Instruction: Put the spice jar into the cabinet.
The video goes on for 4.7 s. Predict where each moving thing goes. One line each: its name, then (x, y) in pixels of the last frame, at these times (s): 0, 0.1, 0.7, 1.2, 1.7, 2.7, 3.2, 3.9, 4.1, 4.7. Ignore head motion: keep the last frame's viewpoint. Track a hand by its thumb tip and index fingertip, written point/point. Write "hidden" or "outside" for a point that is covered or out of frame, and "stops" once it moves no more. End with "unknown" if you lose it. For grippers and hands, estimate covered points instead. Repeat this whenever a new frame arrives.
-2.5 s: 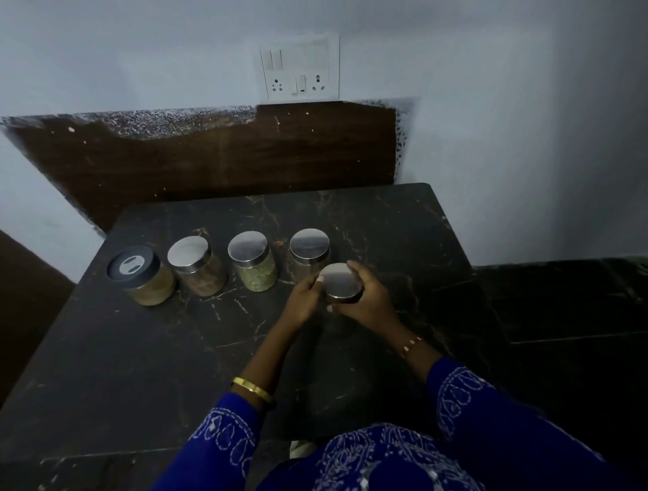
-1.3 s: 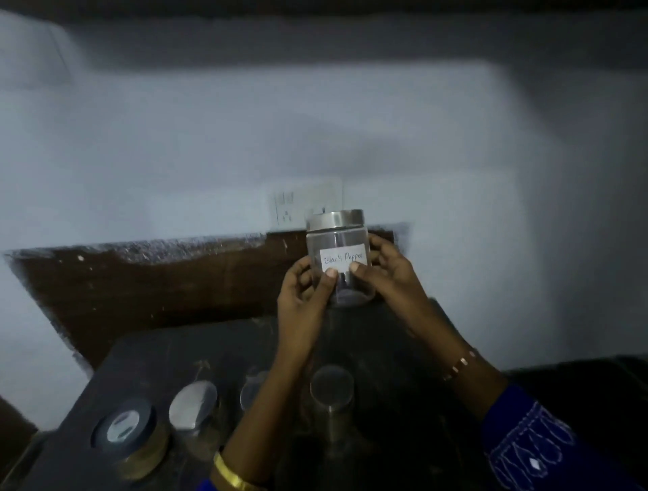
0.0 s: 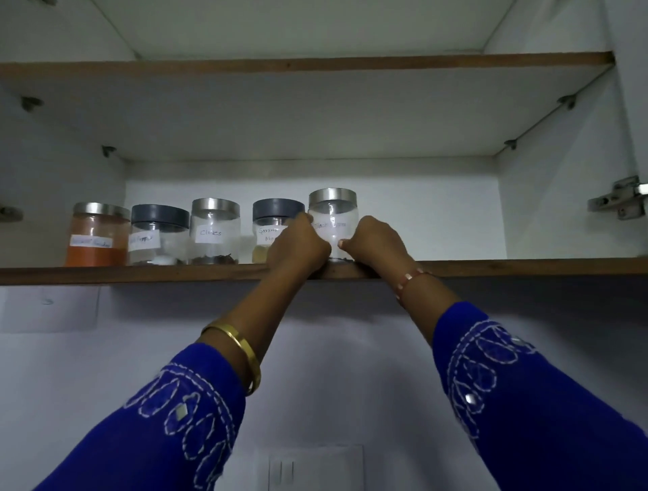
steel-lidded cinnamon jar: outside outside outside outside outside outside outside outside (460, 348) (409, 208)
left hand: (320, 241)/(311, 220) (317, 244)/(319, 236) (312, 251)/(315, 233) outside/(307, 444) outside outside outside outside (430, 392)/(398, 331) (397, 218)/(385, 200)
right hand: (343, 237)/(357, 231) (347, 238)/(355, 233) (362, 245)/(365, 245) (383, 479)/(396, 401) outside unknown

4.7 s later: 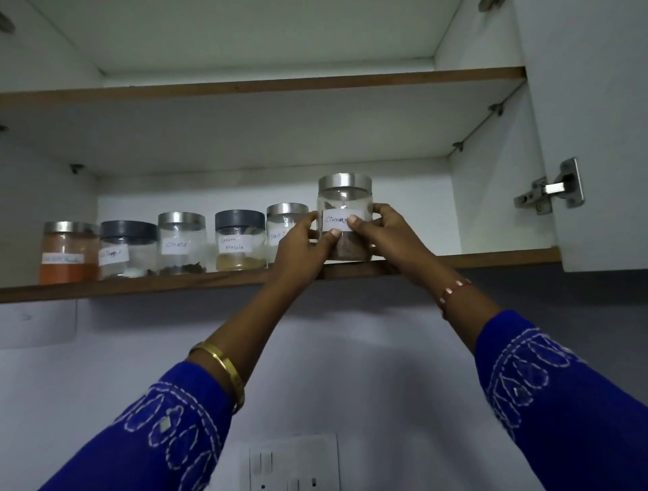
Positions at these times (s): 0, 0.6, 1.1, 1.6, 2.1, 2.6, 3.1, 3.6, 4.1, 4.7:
steel-lidded cinnamon jar: (345, 217) (342, 228) stops
steel-lidded fennel jar: outside outside outside outside outside outside outside outside outside (357, 431)
left hand: (336, 226)/(328, 210) (330, 255)/(323, 247) (319, 252)/(317, 261) (297, 463)/(294, 422) outside outside outside outside outside (307, 453)/(347, 459)
right hand: (347, 216)/(358, 206) (354, 243)/(366, 240) (367, 243)/(369, 252) (361, 448)/(367, 389) outside outside outside unknown

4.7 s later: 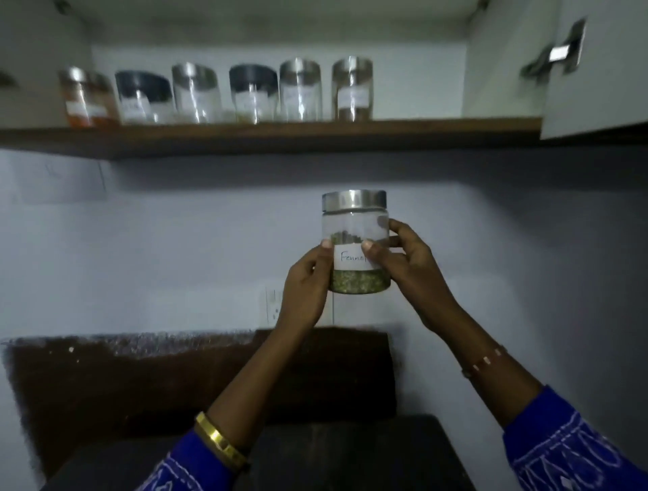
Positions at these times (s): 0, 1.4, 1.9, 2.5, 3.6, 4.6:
steel-lidded fennel jar: (356, 241) (405, 97) (401, 92) stops
steel-lidded cinnamon jar: hidden hidden hidden hidden outside (251, 444)
left hand: (326, 241)/(351, 246) (384, 117)/(382, 113) (376, 152)/(388, 126) (271, 282)/(275, 258) outside (214, 473)/(228, 442)
right hand: (366, 237)/(375, 214) (410, 112)/(420, 112) (415, 125)/(426, 116) (313, 285)/(326, 253) outside (297, 421)/(280, 425)

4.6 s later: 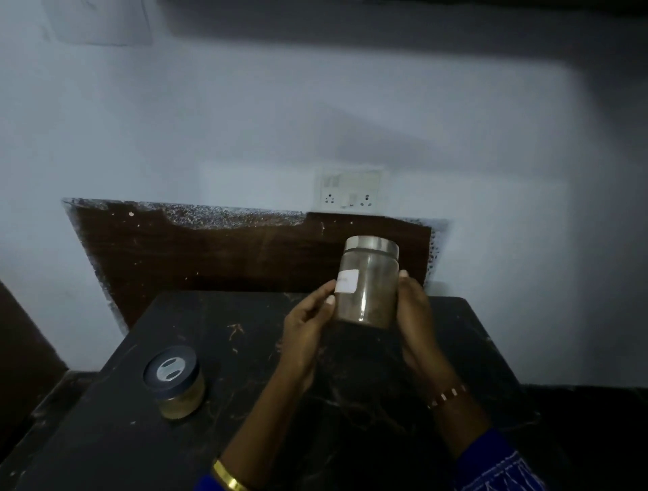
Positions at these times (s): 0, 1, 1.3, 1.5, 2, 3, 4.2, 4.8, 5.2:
steel-lidded cinnamon jar: (367, 281) outside outside outside outside outside stops
grey-lidded coriander powder jar: (175, 382) hidden hidden hidden hidden hidden (160, 382) (226, 376) (267, 332)
left hand: (336, 300)/(338, 282) (578, 21)/outside outside outside outside (560, 13)/outside (141, 361)/(143, 350) (198, 370)/(210, 372) (243, 324)/(274, 329)
right hand: (399, 271)/(382, 273) (592, 2)/outside outside outside outside (612, 2)/outside (178, 391)/(182, 348) (221, 386)/(256, 342) (284, 313)/(299, 301)

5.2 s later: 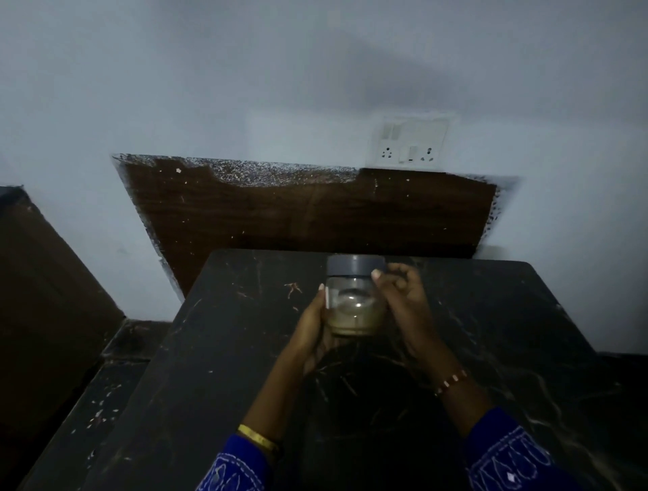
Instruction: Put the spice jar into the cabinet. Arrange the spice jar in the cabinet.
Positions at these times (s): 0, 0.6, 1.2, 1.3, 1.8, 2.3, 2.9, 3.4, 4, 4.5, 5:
grey-lidded coriander powder jar: (355, 295) (496, 239) outside outside outside outside outside outside stops
left hand: (323, 285)/(352, 291) (470, 240)/(469, 237) outside outside outside outside outside outside outside outside outside
right hand: (371, 275)/(381, 263) (533, 224)/(512, 225) outside outside outside outside outside outside outside outside outside

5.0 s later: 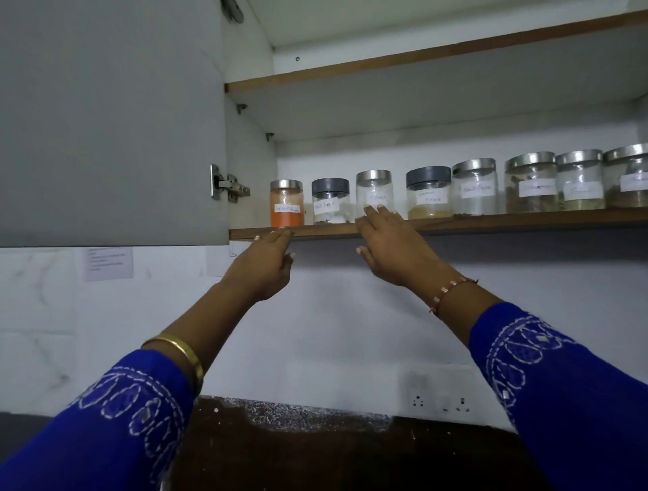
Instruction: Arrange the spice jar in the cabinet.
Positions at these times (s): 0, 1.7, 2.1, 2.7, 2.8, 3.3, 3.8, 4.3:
grey-lidded garam masala jar: (429, 192) (429, 192) (429, 192) (429, 192) (429, 192) (429, 192) (429, 193) (409, 198)

